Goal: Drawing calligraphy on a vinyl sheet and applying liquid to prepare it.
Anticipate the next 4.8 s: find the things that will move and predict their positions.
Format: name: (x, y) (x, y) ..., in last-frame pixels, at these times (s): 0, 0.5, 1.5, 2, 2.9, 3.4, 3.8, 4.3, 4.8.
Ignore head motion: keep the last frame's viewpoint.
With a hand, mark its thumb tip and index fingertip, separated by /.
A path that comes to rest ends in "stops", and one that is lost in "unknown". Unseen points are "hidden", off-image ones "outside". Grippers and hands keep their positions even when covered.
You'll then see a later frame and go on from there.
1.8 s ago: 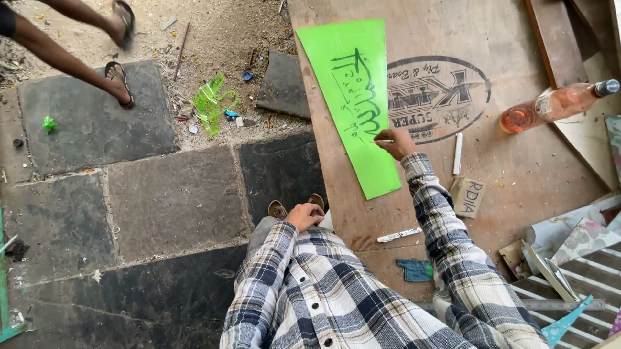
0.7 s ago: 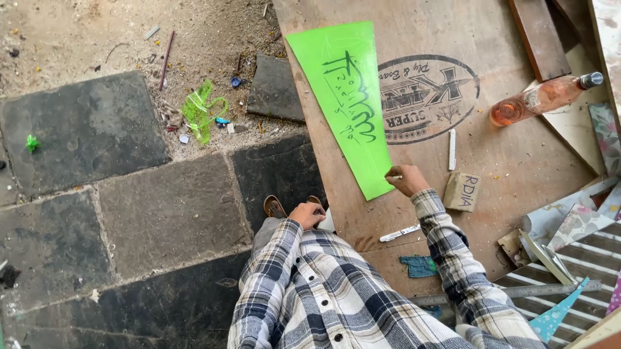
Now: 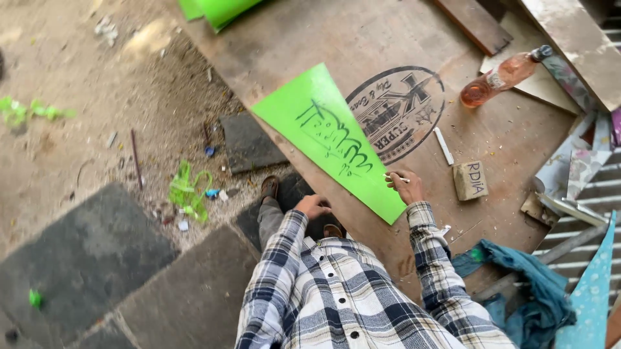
green vinyl sheet with calligraphy and white backing: (328, 138) (328, 138) (328, 138) (328, 138) (328, 138) (328, 138) (347, 131) (352, 138) (357, 150)
thin white pencil: (398, 178) (366, 184) (335, 108) (355, 94) (354, 86) (322, 128) (410, 196) (409, 206) (429, 239)
left hand: (330, 209)/(328, 204) (295, 148)/(297, 130) (279, 129)/(281, 108) (274, 130)/(280, 112) (273, 127)/(279, 115) (277, 135)/(279, 127) (281, 129)/(283, 114) (276, 124)/(268, 103) (281, 104)/(280, 99)
right hand: (393, 174)/(389, 174) (375, 203)/(375, 202) (346, 151)/(351, 152) (364, 141)/(366, 141) (370, 132)/(373, 133) (338, 177)/(340, 178) (415, 218)/(419, 227) (398, 225)/(411, 234) (428, 249)/(428, 257)

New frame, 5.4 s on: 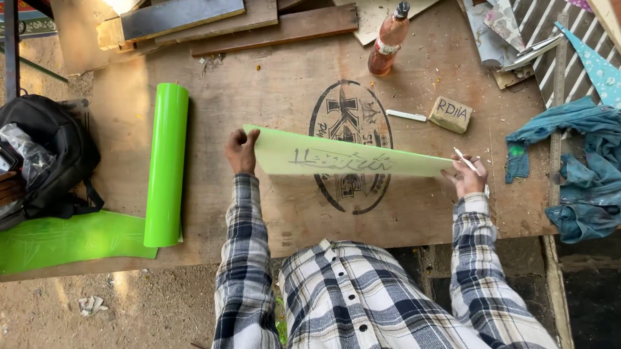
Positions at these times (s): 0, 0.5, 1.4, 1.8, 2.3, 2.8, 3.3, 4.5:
green vinyl sheet with calligraphy and white backing: (338, 158) (331, 201) (329, 180) stops
thin white pencil: (467, 162) (442, 175) (441, 180) (440, 133) stops
plastic bottle of orange liquid: (388, 43) (388, 43) (388, 43) (371, 50) (357, 164) (357, 187) (349, 169) (240, 190)
left hand: (258, 132)/(252, 141) (257, 167)/(252, 180) (353, 94)/(341, 60) (382, 70)/(369, 39) (349, 186)/(343, 154) (352, 203)/(351, 178) (346, 185)/(342, 162) (255, 201)/(233, 190)
right hand: (458, 162)/(465, 157) (429, 180)/(436, 174) (432, 187)/(442, 183) (415, 189)/(446, 173) (399, 212)/(419, 194) (403, 226)/(418, 211) (406, 229)/(416, 220) (384, 225)/(388, 216)

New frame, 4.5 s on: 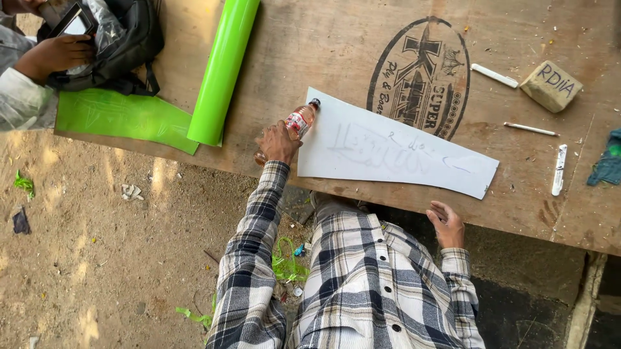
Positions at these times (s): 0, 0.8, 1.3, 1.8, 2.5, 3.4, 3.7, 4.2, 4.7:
plastic bottle of orange liquid: (291, 130) (283, 172) (283, 202) (313, 193) (384, 182) (452, 169) (454, 157) (458, 153) (414, 133)
left hand: (302, 146)/(283, 128) (298, 186)/(274, 174) (298, 214)/(274, 199) (321, 209)/(304, 189) (379, 200)/(371, 175) (441, 187)/(441, 160) (444, 174)/(445, 149) (445, 171)/(448, 144) (407, 150)/(410, 128)
right hand: (427, 211)/(434, 204) (419, 215)/(423, 207) (400, 213)/(403, 205) (416, 238)/(420, 230) (452, 261)/(456, 255) (465, 277)/(468, 272) (468, 275)/(471, 269) (466, 266)/(470, 262) (445, 251)/(449, 246)

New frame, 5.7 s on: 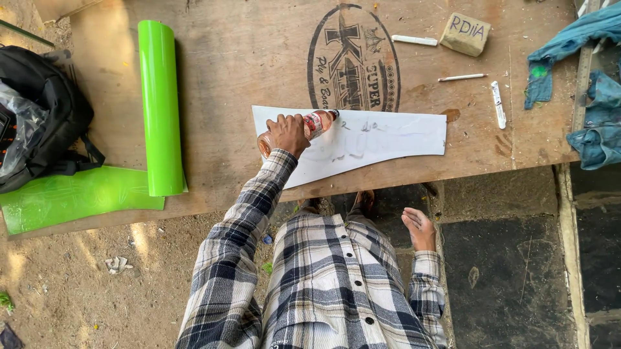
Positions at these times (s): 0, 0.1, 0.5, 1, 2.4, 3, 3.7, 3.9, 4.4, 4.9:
plastic bottle of orange liquid: (298, 131) (293, 131) (277, 133) (278, 131) (224, 142) (223, 154) (227, 183) (232, 193) (234, 218) (246, 220)
left hand: (306, 145)/(297, 128) (303, 146)/(293, 128) (287, 148)/(275, 130) (287, 146)/(278, 128) (236, 156)/(223, 140) (237, 166)/(223, 152) (238, 191)/(226, 182) (243, 203)/(230, 191) (245, 229)/(232, 216) (253, 230)/(243, 219)
right hand: (403, 216)/(406, 208) (401, 215)/(404, 207) (392, 212)/(396, 205) (389, 212)/(393, 204) (390, 207)/(392, 199) (389, 211)/(391, 202) (391, 213)/(394, 204) (391, 213)/(393, 205) (394, 215)/(396, 206) (398, 219)/(400, 211)

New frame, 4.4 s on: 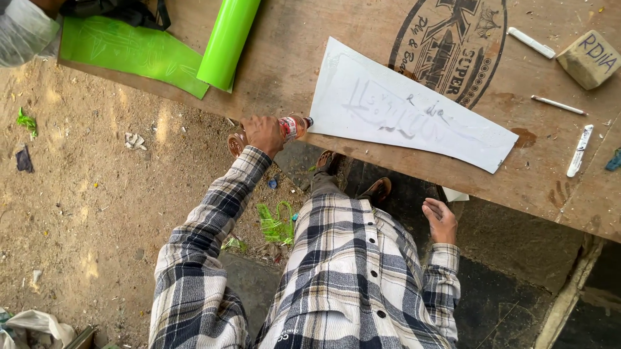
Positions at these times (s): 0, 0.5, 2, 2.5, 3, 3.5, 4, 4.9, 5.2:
plastic bottle of orange liquid: (271, 133) (282, 140) (390, 119) (438, 110) (452, 112) (464, 102) (465, 105) (426, 98) (418, 100)
left hand: (276, 148)/(270, 129) (284, 152)/(279, 137) (387, 127)/(388, 117) (434, 117)/(436, 110) (450, 115)/(451, 108) (459, 111)/(465, 96) (463, 113)/(470, 100) (433, 100)/(432, 90) (429, 101)/(425, 95)
right hand: (423, 205)/(428, 198) (424, 211)/(429, 205) (448, 242)/(452, 238) (440, 251)/(445, 247) (438, 255)/(443, 253) (436, 255)/(441, 252) (434, 255)/(440, 253) (431, 246)/(437, 244) (428, 244)/(434, 241)

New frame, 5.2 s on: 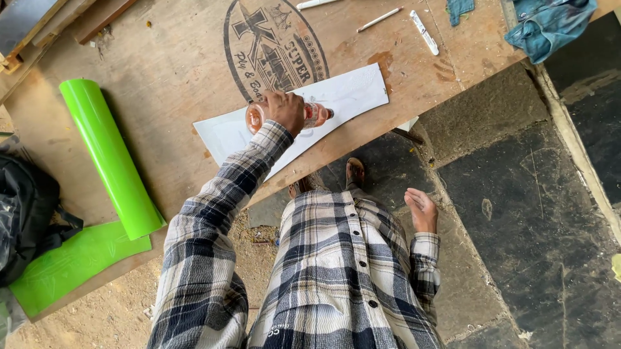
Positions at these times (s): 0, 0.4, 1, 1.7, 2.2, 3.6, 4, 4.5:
plastic bottle of orange liquid: (289, 116) (300, 107) (215, 163) (207, 164) (239, 157) (236, 196) (225, 194) (200, 211)
left hand: (296, 111)/(291, 109) (304, 102)/(300, 102) (222, 157)/(215, 156) (215, 166)/(204, 160) (247, 160)/(239, 155) (241, 203)/(234, 194) (231, 193)/(225, 190) (203, 211)/(200, 213)
right hand: (406, 196)/(409, 188) (406, 202)/(409, 194) (378, 175)/(379, 166) (367, 176)/(368, 167) (378, 181)/(379, 172) (367, 179)/(367, 170) (369, 180)/(370, 172) (362, 181)/(363, 172)

